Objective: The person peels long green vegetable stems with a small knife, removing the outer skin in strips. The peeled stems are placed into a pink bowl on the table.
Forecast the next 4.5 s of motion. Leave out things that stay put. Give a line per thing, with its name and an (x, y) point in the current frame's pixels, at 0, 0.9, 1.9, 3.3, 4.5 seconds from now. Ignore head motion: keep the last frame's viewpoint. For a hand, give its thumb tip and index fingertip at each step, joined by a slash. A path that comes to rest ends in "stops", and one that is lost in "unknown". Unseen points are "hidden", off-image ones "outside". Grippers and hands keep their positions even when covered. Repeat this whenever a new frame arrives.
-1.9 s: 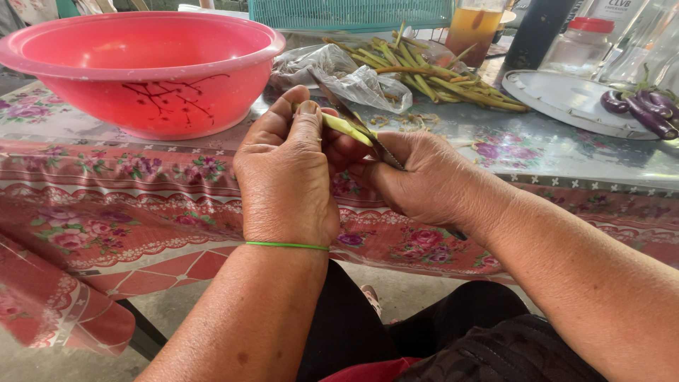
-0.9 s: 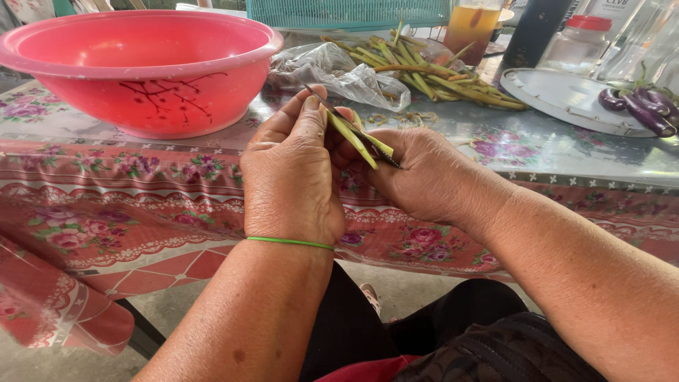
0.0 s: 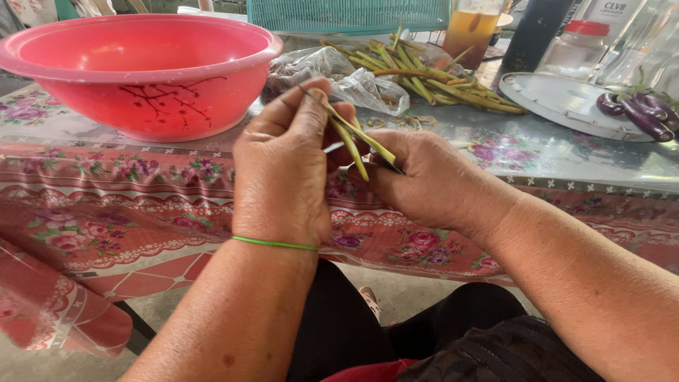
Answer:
black-handled serrated knife: (390, 166) (419, 97) (372, 158) (371, 160) (378, 158)
pale green stem piece: (349, 133) (343, 80) (315, 115) (320, 115) (328, 113)
left hand: (317, 90)/(329, 84) (297, 74)/(297, 76) (306, 110)/(317, 109) (316, 108)/(320, 114) (330, 108)/(330, 113)
right hand: (360, 174)/(336, 163) (372, 102)/(375, 121) (350, 173)/(349, 161) (357, 172)/(340, 159) (361, 168)/(344, 161)

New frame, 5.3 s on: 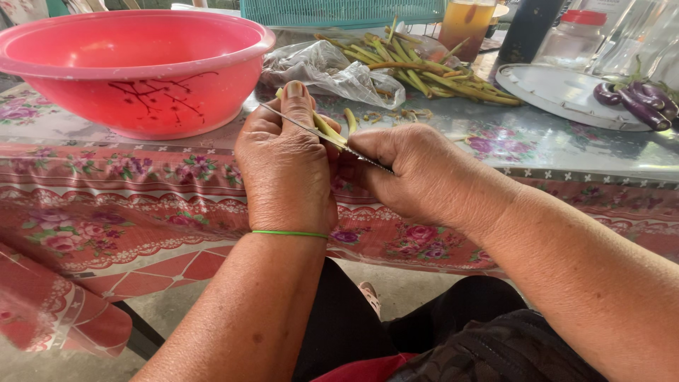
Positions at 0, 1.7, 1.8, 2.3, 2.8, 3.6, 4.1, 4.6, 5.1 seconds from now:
black-handled serrated knife: (366, 160) (392, 131) (393, 130) (402, 127) (423, 116) (443, 110) (440, 105) (469, 97) (452, 102)
pale green stem piece: (317, 121) (158, 48) (162, 49) hidden hidden hidden hidden hidden hidden
short curved green stem piece: (350, 121) (350, 121) (350, 121) (350, 121) (350, 121) (346, 115) (395, 116) (413, 97) (383, 79)
left hand: (292, 83)/(312, 104) outside (154, 2)/(126, 5) (174, 3)/(149, 14) outside (343, 117)/(343, 106) (386, 107)/(384, 103) (384, 108)/(381, 105) (345, 64)/(344, 60)
right hand: (345, 177)/(334, 167) (355, 148)/(358, 147) (356, 147)/(359, 147) (363, 138)/(366, 144) (379, 126)/(382, 134) (399, 114)/(399, 124) (400, 95)/(401, 98) (433, 81)/(433, 83) (416, 86)/(410, 106)

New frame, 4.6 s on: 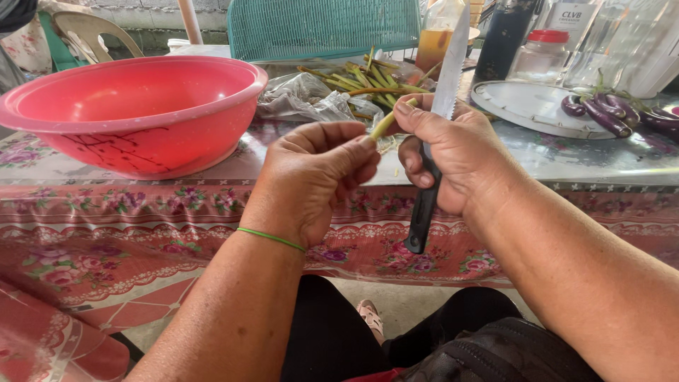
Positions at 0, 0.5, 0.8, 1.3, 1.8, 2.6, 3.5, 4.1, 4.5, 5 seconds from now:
black-handled serrated knife: (439, 119) (423, 125) (409, 136) (429, 134) (433, 129) (441, 115) (459, 123) (454, 122) (452, 120) (442, 126)
short curved green stem piece: (386, 122) (357, 108) (352, 102) (370, 96) (375, 98) (402, 124) (421, 117) (415, 120) (407, 120) (381, 107)
left hand: (360, 135)/(358, 131) (320, 97)/(319, 92) (324, 86)/(322, 83) (359, 106)/(358, 104) (373, 114)/(377, 110) (370, 139)/(372, 132) (348, 112)/(351, 105) (333, 121)/(339, 100) (342, 126)/(348, 112) (373, 109)/(373, 113)
right hand: (404, 107)/(405, 107) (387, 113)/(385, 130) (377, 124)/(376, 146) (403, 104)/(394, 125) (404, 106)/(400, 124) (408, 106)/(406, 118) (431, 99)/(425, 112) (421, 104)/(420, 112) (416, 107)/(421, 109) (409, 102)/(406, 108)

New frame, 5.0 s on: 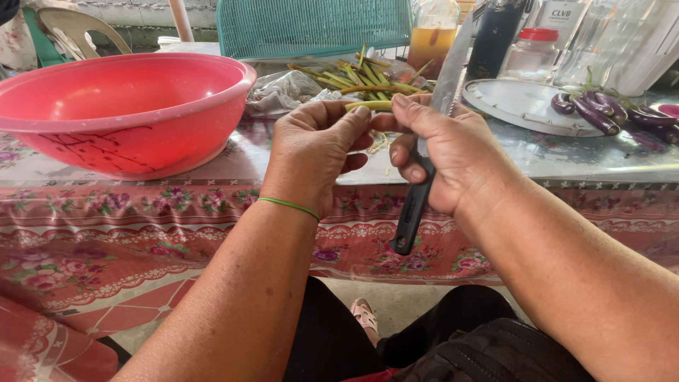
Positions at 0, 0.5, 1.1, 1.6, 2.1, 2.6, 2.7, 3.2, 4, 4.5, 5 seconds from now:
black-handled serrated knife: (435, 125) (393, 148) (375, 161) (374, 158) (375, 157) (377, 158) (377, 158) (379, 157) (379, 157) (375, 152) (381, 159)
short curved green stem piece: (373, 106) (327, 112) (328, 119) (331, 120) (336, 123) (342, 125) (344, 126) (347, 128) (352, 133) (361, 139) (313, 122)
left hand: (366, 108)/(365, 112) (304, 94)/(311, 94) (305, 96)/(312, 92) (307, 97)/(309, 92) (311, 98)/(312, 90) (317, 102)/(319, 93) (317, 101)/(320, 92) (316, 100)/(324, 93) (324, 101)/(335, 92) (335, 103)/(348, 94) (278, 100)/(282, 100)
right hand: (402, 101)/(399, 107) (359, 155)/(356, 151) (347, 166)/(337, 150) (349, 165)/(336, 147) (349, 163)/(337, 149) (352, 162)/(339, 155) (352, 163)/(340, 155) (352, 162)/(341, 155) (351, 160)/(345, 159) (349, 159)/(340, 160) (355, 170)/(351, 165)

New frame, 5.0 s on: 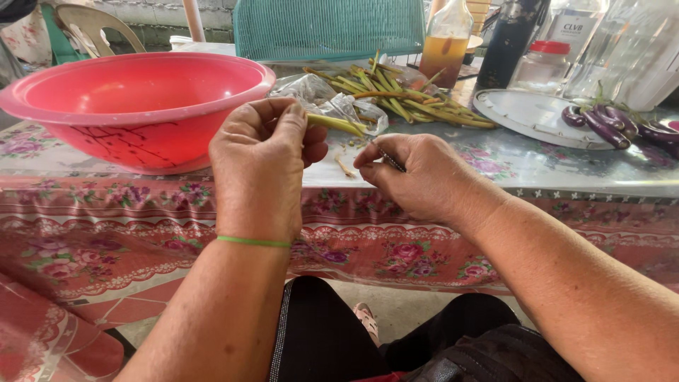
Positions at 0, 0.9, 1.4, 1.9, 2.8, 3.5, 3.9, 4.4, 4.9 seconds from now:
black-handled serrated knife: (392, 161) (403, 142) (418, 134) (429, 134) (430, 130) (402, 162) (370, 181) (344, 199) (348, 202)
thin yellow-brown stem: hidden hidden hidden hidden (341, 101) (300, 166) (311, 189) (318, 198) (329, 207)
left hand: (298, 101)/(301, 101) (171, 61)/(149, 16) (371, 98)/(376, 89) (353, 132)/(356, 118) (349, 113)/(345, 96) (297, 166)/(310, 175) (307, 200)/(324, 200) (314, 214)/(333, 207) (329, 227)/(344, 216)
right hand: (366, 171)/(362, 166) (372, 153)/(369, 152) (384, 144)/(388, 144) (393, 134)/(390, 135) (395, 133)/(392, 131) (379, 108)/(354, 148) (348, 125)/(311, 152) (319, 163)/(325, 212) (325, 162)/(327, 206)

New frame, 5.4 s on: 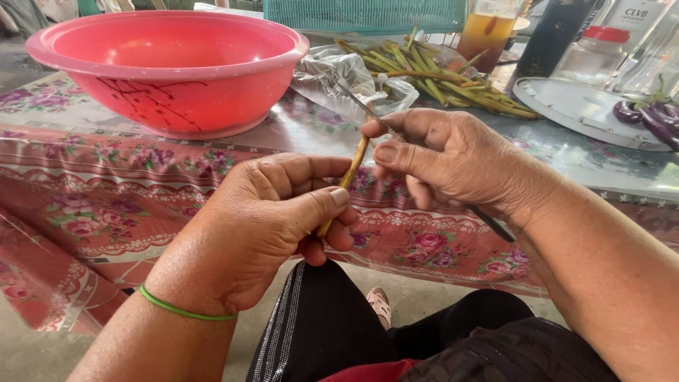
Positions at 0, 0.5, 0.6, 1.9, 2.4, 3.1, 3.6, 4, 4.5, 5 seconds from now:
black-handled serrated knife: (408, 149) (422, 142) (418, 147) (430, 178) (432, 178) (439, 168) (431, 142) (443, 141) (412, 168) (406, 155)
thin yellow-brown stem: (351, 172) (375, 166) (380, 169) (326, 146) (283, 143) (322, 129) (374, 161) (367, 104) (365, 107) (369, 112)
left hand: (340, 190)/(357, 174) (365, 211)/(375, 176) (365, 208)/(375, 175) (322, 158)/(331, 152) (277, 144)/(288, 137) (314, 131)/(326, 114) (360, 160)/(367, 147) (348, 87)/(357, 95) (343, 84)/(352, 94) (352, 85)/(358, 91)
right hand: (382, 153)/(369, 137) (393, 137)/(380, 135) (389, 142)/(381, 141) (376, 157)/(382, 147) (378, 153)/(383, 141) (386, 118)/(376, 123) (398, 139)/(394, 143) (396, 132)/(394, 124) (406, 203)/(395, 132) (424, 185)/(399, 130)

